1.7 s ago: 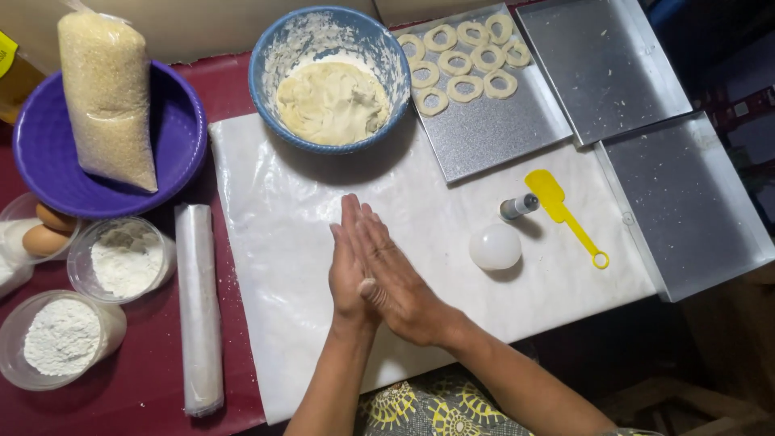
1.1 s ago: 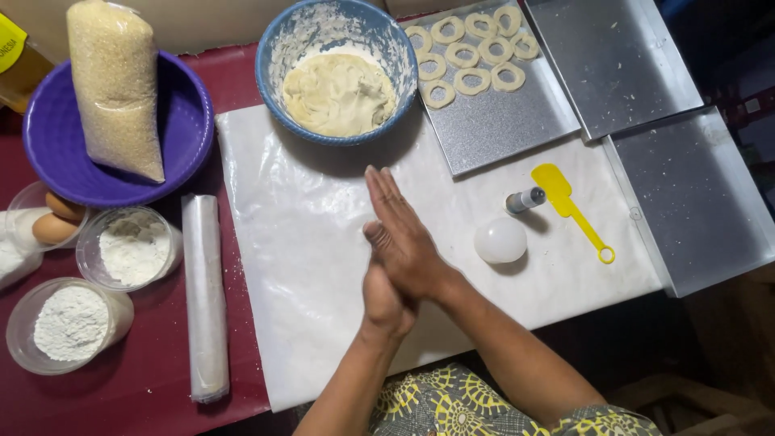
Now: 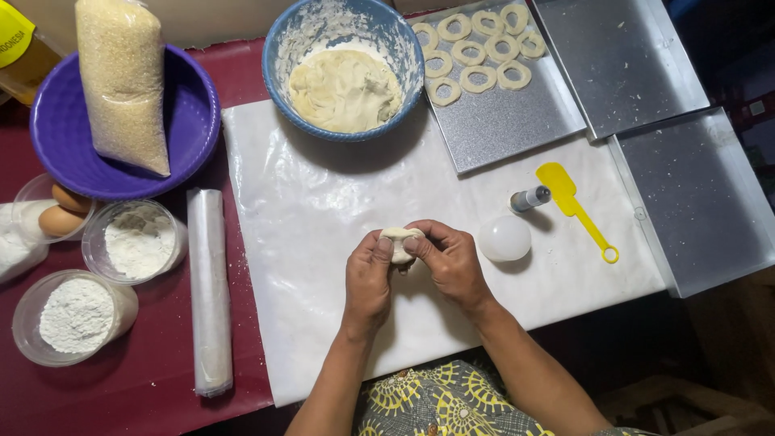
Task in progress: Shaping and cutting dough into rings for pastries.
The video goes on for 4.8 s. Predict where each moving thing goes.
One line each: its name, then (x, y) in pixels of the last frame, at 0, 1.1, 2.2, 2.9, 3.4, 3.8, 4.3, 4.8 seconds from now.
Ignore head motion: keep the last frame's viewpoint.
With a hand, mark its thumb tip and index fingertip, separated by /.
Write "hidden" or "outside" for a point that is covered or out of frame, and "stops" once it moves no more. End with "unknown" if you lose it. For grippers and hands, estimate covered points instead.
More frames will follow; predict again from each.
left hand: (390, 240)/(407, 241) (399, 244)/(407, 239) (392, 238)/(397, 240) (404, 230)/(405, 233) (404, 242)/(411, 246) (387, 251)/(397, 255) (381, 235)/(388, 245) (379, 228)/(387, 238)
right hand: (408, 245)/(400, 236) (427, 225)/(405, 226) (409, 228)/(400, 234) (406, 250)/(401, 247) (416, 244)/(412, 230) (422, 231)/(411, 235) (391, 259)/(385, 250) (402, 239)/(396, 234)

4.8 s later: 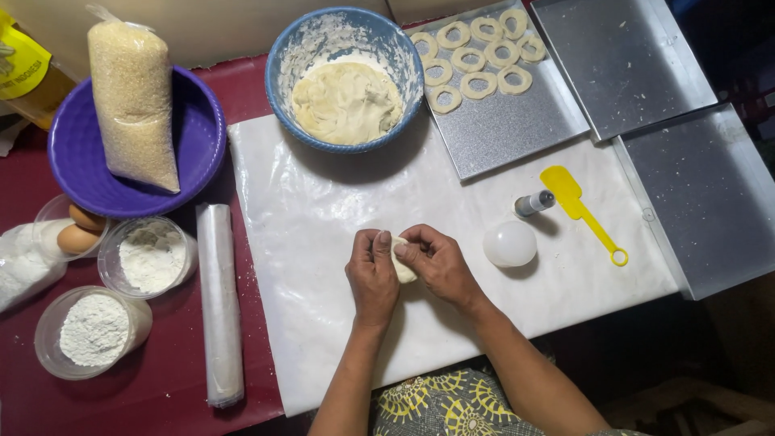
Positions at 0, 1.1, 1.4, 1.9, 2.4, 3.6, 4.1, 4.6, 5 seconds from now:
small piece of dough: (402, 259) (388, 249) (391, 255) (394, 252) (388, 256) (390, 253) (394, 261) (379, 246) (379, 246)
left hand: (380, 233)/(389, 243) (382, 233)/(381, 234) (388, 234)/(385, 233) (384, 238)/(384, 229) (382, 234)/(384, 234) (372, 234)/(375, 239) (386, 242)/(372, 228) (339, 256)/(334, 238) (238, 306)/(184, 303)
right hand: (403, 244)/(397, 239) (400, 259)/(398, 255) (396, 245)/(393, 245) (403, 235)/(392, 240) (398, 246)/(391, 236) (393, 245)/(390, 233) (391, 240)/(395, 240) (395, 233)/(398, 221) (397, 238)/(393, 234)

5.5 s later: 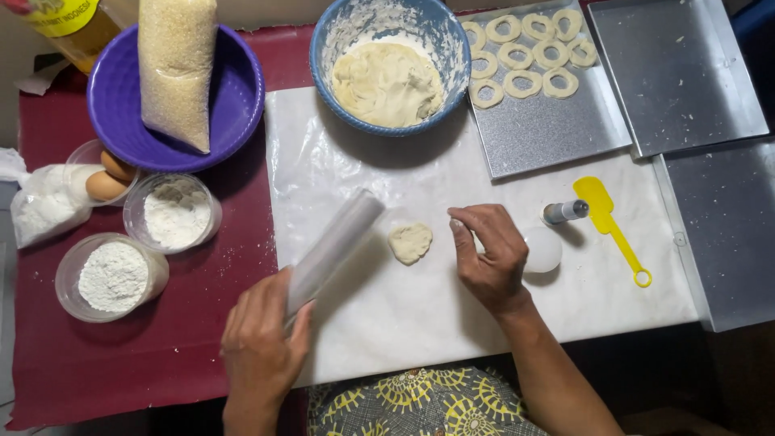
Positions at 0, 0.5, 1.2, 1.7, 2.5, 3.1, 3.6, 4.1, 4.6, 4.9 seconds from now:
small piece of dough: (411, 242) (411, 242) (411, 242) (411, 242) (411, 242) (411, 242) (411, 242) (400, 231) stops
plastic-wrapped rolling pin: (310, 274) (388, 254) (388, 231) (388, 263) (385, 224) (386, 221) (382, 211) (383, 204) (380, 195) (390, 172)
left hand: (306, 305)/(283, 271) (379, 263)/(373, 228) (370, 208)/(340, 168) (382, 268)/(352, 224) (364, 194)/(344, 163) (361, 190)/(341, 162) (374, 196)/(361, 179) (397, 250)/(403, 236) (401, 289)/(406, 263) (396, 292)/(399, 271)
right hand: (454, 221)/(450, 213) (408, 216)/(417, 187) (400, 183)/(415, 166) (407, 247)/(437, 194) (398, 181)/(415, 166) (401, 224)/(402, 172) (398, 195)/(418, 191) (396, 178)/(417, 183) (388, 180)/(404, 173) (401, 187)/(398, 160)

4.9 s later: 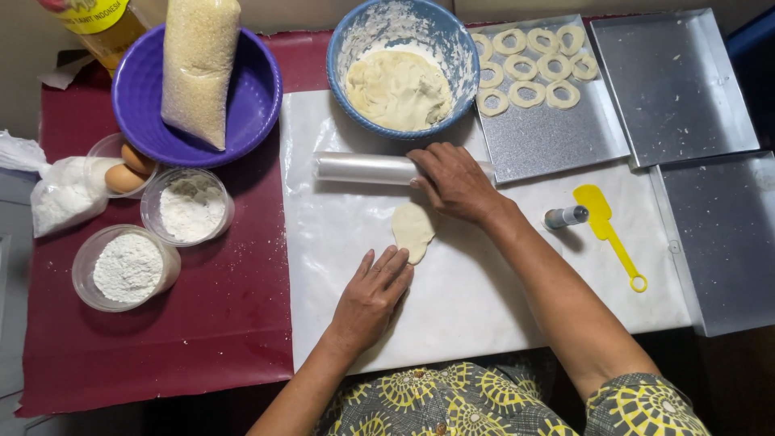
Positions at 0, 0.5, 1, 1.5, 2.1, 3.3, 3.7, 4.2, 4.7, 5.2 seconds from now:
plastic-wrapped rolling pin: (403, 171) (425, 248) (428, 225) (437, 201) (430, 235) (432, 252) (430, 240) (398, 238) (392, 275) (434, 212)
left hand: (404, 289)/(408, 268) (388, 241)/(383, 212) (401, 208)/(397, 174) (411, 154)/(395, 162) (400, 236)/(385, 192) (389, 220)/(412, 200) (441, 202)/(445, 172) (388, 236)/(397, 200) (359, 258)/(376, 229) (394, 232)/(390, 200)
right hand: (414, 186)/(412, 160) (442, 260)/(431, 227) (426, 230)/(445, 204) (445, 177)/(461, 182) (430, 244)/(459, 202) (436, 290)/(442, 238) (423, 262)/(443, 219) (389, 301)/(394, 252) (398, 312)/(404, 264) (460, 228)/(439, 190)

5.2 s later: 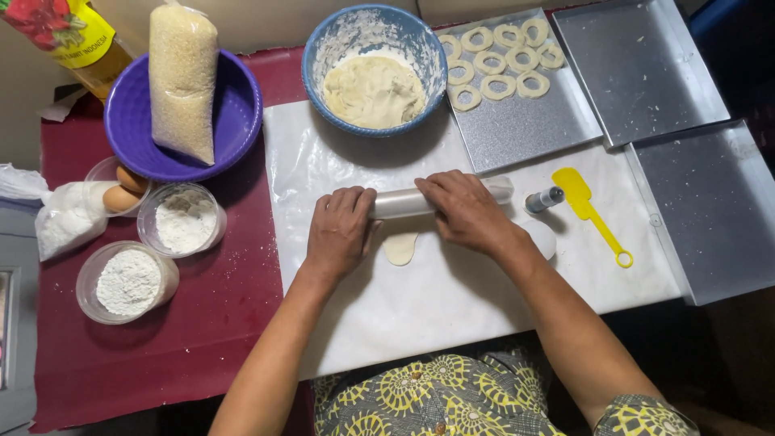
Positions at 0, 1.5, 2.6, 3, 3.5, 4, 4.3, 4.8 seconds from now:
plastic-wrapped rolling pin: (415, 201) (433, 241) (421, 275) (267, 269) (251, 264) stops
round translucent white cup: (538, 240) (538, 240) (538, 240) (538, 240) (538, 240) (446, 218) (400, 209) (395, 210)
left hand: (378, 223)/(372, 192) (406, 293)/(384, 247) (403, 311)/(384, 282) (283, 312)/(247, 304) (273, 298)/(233, 294) (287, 285)/(235, 261) (300, 279)/(253, 257) (332, 268)/(300, 239)
right hand: (442, 215)/(419, 180) (443, 283)/(443, 240) (454, 295)/(456, 273) (558, 216)/(582, 186) (548, 248)/(576, 219) (448, 241)/(447, 189) (403, 229)/(392, 180) (400, 231)/(385, 182)

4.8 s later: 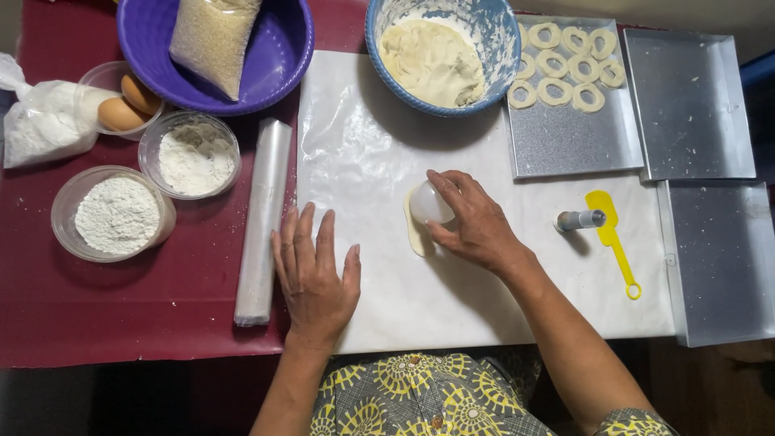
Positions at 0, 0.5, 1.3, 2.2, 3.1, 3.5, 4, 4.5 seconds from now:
round translucent white cup: (432, 203) (432, 201) (423, 202) (421, 203) (486, 233) (512, 263) (511, 262) (500, 252)
left hand: (355, 251)/(329, 214) (421, 254)/(376, 190) (429, 260)/(375, 191) (428, 258)/(375, 190) (433, 258)/(380, 189) (431, 245)/(382, 187) stops
right hand: (430, 226)/(428, 171) (462, 198)/(455, 165) (430, 227)/(423, 179) (441, 224)/(409, 188) (502, 261)/(469, 203) (512, 293)/(506, 235) (514, 295)/(501, 234) (499, 281)/(496, 224)

